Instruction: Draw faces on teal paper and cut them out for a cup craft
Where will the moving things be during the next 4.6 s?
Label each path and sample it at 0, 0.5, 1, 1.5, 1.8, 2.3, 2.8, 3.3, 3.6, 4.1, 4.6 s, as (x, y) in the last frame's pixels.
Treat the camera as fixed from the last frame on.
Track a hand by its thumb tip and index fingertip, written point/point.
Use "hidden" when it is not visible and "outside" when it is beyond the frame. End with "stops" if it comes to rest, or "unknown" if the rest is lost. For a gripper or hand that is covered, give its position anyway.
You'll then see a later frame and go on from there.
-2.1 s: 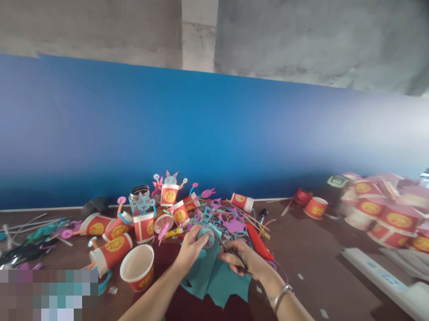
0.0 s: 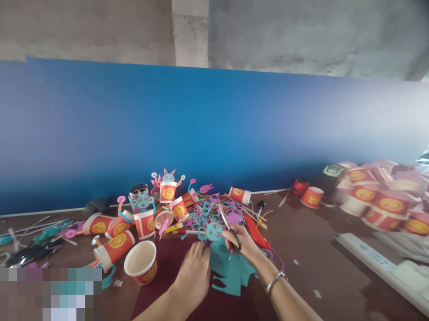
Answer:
black-handled scissors: (229, 232) (221, 228) (225, 225) (232, 219) (213, 248) (212, 236) (220, 235) (218, 246) (216, 250) stops
teal paper sheet: (231, 266) (228, 265) (231, 266) (229, 240) (234, 236) stops
teal paper face cutout: (214, 232) (206, 271) (204, 267) (198, 276) (192, 273) (198, 270) (199, 268) hidden hidden hidden (197, 271)
left hand: (203, 266)/(214, 255) (202, 281)/(211, 267) (202, 286)/(210, 266) (206, 290)/(210, 274) (218, 306)/(214, 287) (213, 301)/(215, 281) (204, 287)/(215, 279) (207, 267)/(217, 251) (203, 253)/(212, 244) (203, 252)/(212, 250) (201, 237)/(200, 228)
right hand: (222, 233)/(225, 238) (225, 235)/(223, 223) (232, 236)/(227, 223) (236, 225)/(233, 214) (221, 258)/(212, 249) (215, 247)/(213, 233) (220, 242)/(222, 231) (220, 256)/(216, 239) (222, 216)/(219, 222) (213, 200)/(211, 202) (198, 227)/(199, 228)

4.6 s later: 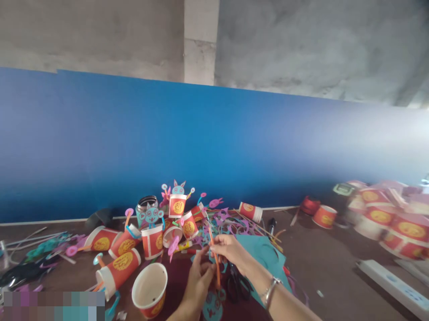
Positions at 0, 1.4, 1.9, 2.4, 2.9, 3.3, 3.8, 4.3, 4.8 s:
bunch of colored straws: (215, 259) (207, 259) (205, 257) (199, 262) (203, 269) (201, 270) (200, 264) (208, 254) (220, 240)
purple paper scrap with holes: hidden hidden hidden (232, 237) (228, 252) (223, 269) stops
left hand: (216, 260)/(212, 248) (208, 262)/(213, 260) (209, 260)/(212, 257) (196, 250)/(200, 253) (198, 248)/(199, 243) (195, 247)/(197, 245) (196, 249)/(193, 241) (197, 237)/(198, 236) (205, 241)/(201, 231)
right hand: (211, 247)/(212, 249) (228, 218)/(227, 213) (221, 210)/(217, 211) (221, 211)/(220, 211) (205, 259)/(202, 264) (215, 227)/(218, 239) (218, 217)/(214, 216) (216, 256)/(214, 249) (221, 253)/(224, 246)

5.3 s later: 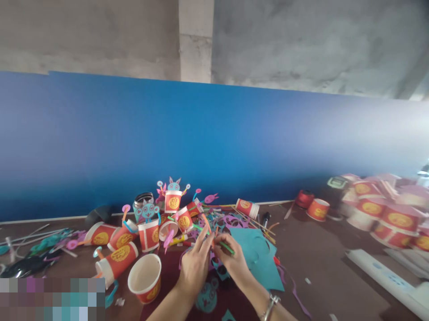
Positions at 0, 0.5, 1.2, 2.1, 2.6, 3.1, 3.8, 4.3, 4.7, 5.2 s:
bunch of colored straws: (213, 236) (218, 235) (203, 238) (215, 240) (216, 240) (212, 242) (212, 244) (208, 240) (205, 238) (202, 237)
left hand: (206, 248)/(214, 234) (204, 239)/(206, 238) (199, 231)/(199, 231) (219, 243)/(217, 247) (219, 246)/(216, 250) (218, 244)/(215, 244) (218, 246)/(216, 251) (216, 243)/(214, 242) (213, 242)/(213, 241) (211, 241)/(211, 240)
right hand: (212, 247)/(216, 247) (226, 254)/(225, 241) (215, 262)/(211, 244) (224, 233)/(224, 237) (226, 233)/(224, 239) (225, 234)/(221, 234) (229, 232)/(228, 239) (226, 235)/(224, 234) (226, 238)/(220, 237) (226, 240)/(219, 237)

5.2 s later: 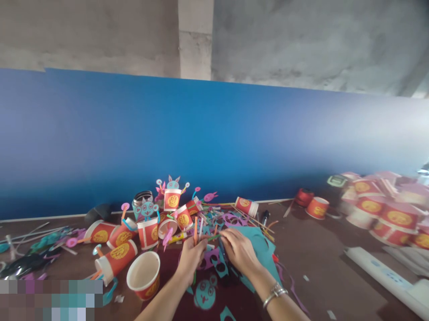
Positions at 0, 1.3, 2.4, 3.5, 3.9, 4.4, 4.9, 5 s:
bunch of colored straws: (201, 235) (200, 236) (201, 235) (213, 255) (215, 264) stops
left hand: (210, 239)/(210, 238) (209, 238)/(208, 239) (209, 237)/(208, 236) (220, 249)/(229, 256) (223, 257)/(234, 267) (223, 260)/(233, 272) (223, 254)/(228, 260) (222, 249)/(225, 255)
right hand: (225, 238)/(218, 235) (224, 238)/(218, 237) (229, 232)/(228, 241) (218, 234)/(216, 239) (217, 236)/(214, 245) stops

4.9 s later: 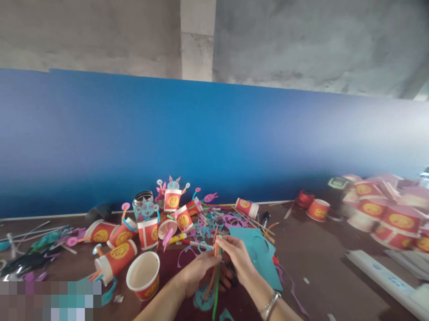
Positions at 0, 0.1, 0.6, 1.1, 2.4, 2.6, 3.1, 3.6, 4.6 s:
bunch of colored straws: (217, 267) (216, 266) (212, 243) (214, 242) (216, 247) (214, 246) (214, 241) stops
left hand: (223, 256)/(228, 262) (222, 250)/(224, 257) (216, 244)/(215, 255) (213, 253)/(217, 250) (218, 248)/(221, 259) (215, 249)/(219, 256) (201, 258)/(209, 242) (201, 260)/(209, 243) (205, 258)/(212, 244)
right hand: (217, 237)/(216, 246) (216, 237)/(217, 246) (221, 236)/(218, 237) (219, 239)/(216, 243) (225, 242)/(222, 243) (223, 239)/(220, 242) (218, 238)/(214, 243) stops

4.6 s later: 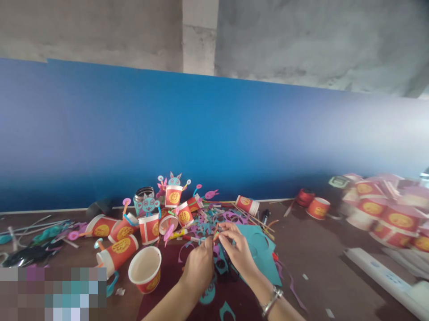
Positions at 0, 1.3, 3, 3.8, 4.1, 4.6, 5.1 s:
bunch of colored straws: (215, 238) (216, 238) (211, 258) (213, 262) (215, 265) (210, 249) (213, 253)
left hand: (205, 253)/(212, 240) (210, 251)/(216, 247) (214, 254)/(224, 261) (215, 259)/(223, 268) (217, 261)/(226, 272) (216, 240)/(222, 242) (219, 242)/(220, 247)
right hand: (220, 234)/(216, 240) (221, 238)/(218, 241) (225, 233)/(214, 237) (222, 240)/(219, 243) (219, 240)/(218, 251) (241, 220)/(243, 235) (220, 234)/(221, 243)

